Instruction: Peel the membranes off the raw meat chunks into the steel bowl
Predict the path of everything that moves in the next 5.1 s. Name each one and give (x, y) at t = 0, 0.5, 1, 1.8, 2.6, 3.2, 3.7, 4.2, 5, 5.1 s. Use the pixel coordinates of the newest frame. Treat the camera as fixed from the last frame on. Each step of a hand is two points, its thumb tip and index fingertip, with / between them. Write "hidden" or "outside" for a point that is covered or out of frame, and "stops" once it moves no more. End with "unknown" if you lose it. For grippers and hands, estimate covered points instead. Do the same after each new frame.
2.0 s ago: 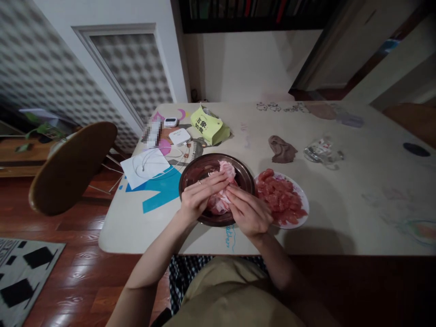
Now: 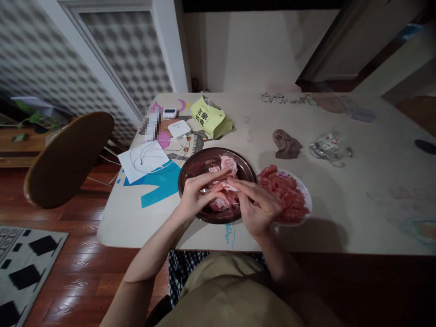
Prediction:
raw meat chunk: (222, 188) (224, 191) (231, 194) (230, 189) (234, 186) (231, 186) (224, 189) (222, 190) stops
pale strip of meat membrane: hidden hidden hidden hidden hidden hidden (239, 200) (240, 202) (247, 205) (245, 205)
left hand: (227, 196)/(229, 173) (216, 191)/(229, 178) (217, 200)/(235, 189) (228, 196)/(237, 177) (226, 193)/(238, 178) (221, 191)/(232, 181) (224, 192)/(231, 182) (228, 196)/(232, 178) (230, 201)/(233, 182) (229, 198)/(230, 182)
right hand: (240, 186)/(227, 182) (230, 191)/(221, 184) (241, 196)/(227, 194) (239, 193)/(232, 187) (246, 184)/(243, 182) (246, 181)/(242, 179) (242, 195)/(230, 185) (240, 194)/(230, 185) (244, 192)/(233, 184) (238, 193)/(231, 184)

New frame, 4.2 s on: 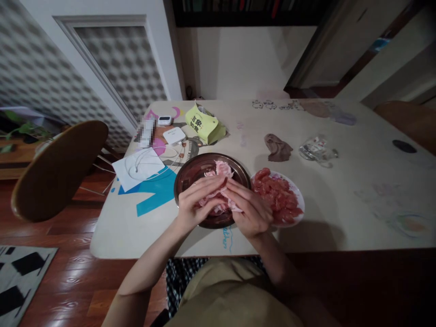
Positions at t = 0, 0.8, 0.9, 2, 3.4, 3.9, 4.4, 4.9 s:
raw meat chunk: (217, 194) (216, 196) (214, 196) (214, 199) (205, 188) (211, 190) (241, 193) (273, 195)
pale strip of meat membrane: (234, 205) (241, 208) (239, 208) hidden (245, 190) (246, 194) (251, 202) (280, 206)
left hand: (223, 201)/(226, 183) (225, 205)/(227, 187) (224, 203)/(224, 186) (223, 205)/(227, 193) (218, 189)/(217, 180) (229, 195)/(221, 179) (239, 201)/(248, 191) (268, 206)/(284, 200)
right hand: (234, 197)/(224, 189) (238, 196)/(227, 189) (233, 197)/(225, 188) (237, 201)/(226, 194) (239, 182)/(233, 180) (236, 186)/(231, 184) (250, 207)/(251, 199) (278, 205)/(285, 197)

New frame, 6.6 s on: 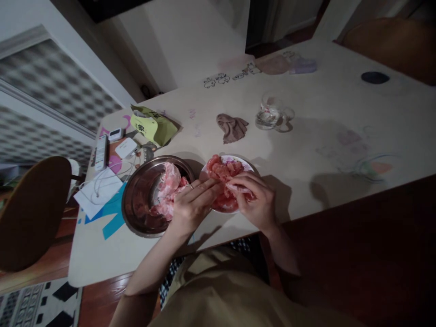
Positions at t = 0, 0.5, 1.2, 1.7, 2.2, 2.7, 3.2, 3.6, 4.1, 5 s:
raw meat chunk: (219, 189) (219, 189) (221, 195) (208, 195) (206, 200) (212, 200) (213, 195) (158, 204) (126, 214) (144, 213)
pale strip of meat membrane: (238, 189) (248, 180) (246, 174) (230, 183) (229, 186) (245, 173) (243, 170) (197, 179) (159, 198) hidden
left hand: (217, 194)/(224, 188) (216, 188)/(224, 182) (227, 195)/(233, 189) (221, 192)/(221, 184) (216, 195)/(219, 189) (219, 196)/(224, 191) (220, 198)/(226, 191) (173, 199)/(161, 185) (136, 206)/(124, 203) (150, 202)/(154, 194)
right hand: (236, 184)/(228, 188) (247, 174)/(239, 176) (236, 173)/(238, 172) (225, 182)/(223, 181) (234, 185)/(223, 186) (249, 173)/(243, 171) (242, 171)/(240, 168) (197, 180)/(193, 177) (164, 199)/(153, 196) (155, 209)/(136, 211)

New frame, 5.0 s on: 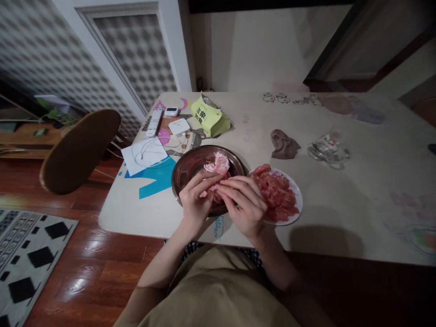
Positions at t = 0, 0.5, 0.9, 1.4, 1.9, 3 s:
raw meat chunk: (213, 190) (266, 196) (285, 198) (290, 201) (290, 203) (296, 207)
left hand: (217, 183)/(225, 177) (264, 199)/(277, 185) (271, 201)/(296, 192) (277, 206)/(301, 198) (276, 212)/(298, 205) (283, 218)/(309, 211)
right hand: (223, 191)/(215, 186) (272, 199)/(271, 191) (287, 205)/(286, 197) (287, 209)/(287, 202) (298, 219)/(291, 208) (297, 209)/(299, 208)

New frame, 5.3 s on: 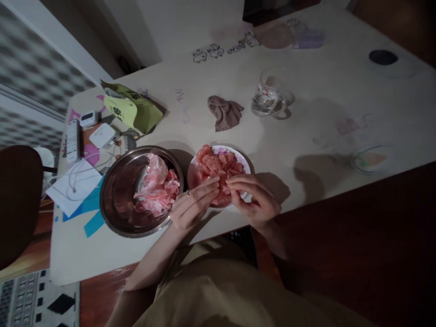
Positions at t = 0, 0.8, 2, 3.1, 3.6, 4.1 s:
raw meat chunk: (223, 188) (224, 174) (221, 185) stops
right hand: (232, 190)/(227, 188) (242, 168)/(237, 167) (227, 187)/(221, 183) (223, 186)/(217, 186) (225, 188)/(219, 184) (226, 190)/(220, 185)

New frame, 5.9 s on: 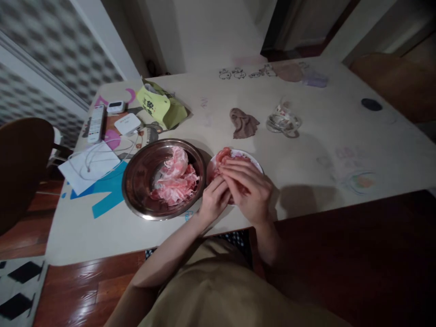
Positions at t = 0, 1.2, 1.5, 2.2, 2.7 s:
raw meat chunk: (223, 173) (244, 188) (244, 187) (241, 188) (236, 186)
left hand: (229, 188)/(234, 183) (235, 190)/(241, 187) stops
right hand: (229, 175)/(217, 170) (249, 192)/(244, 188) (248, 193)/(248, 184) (239, 199)/(238, 192) (247, 195)/(248, 188)

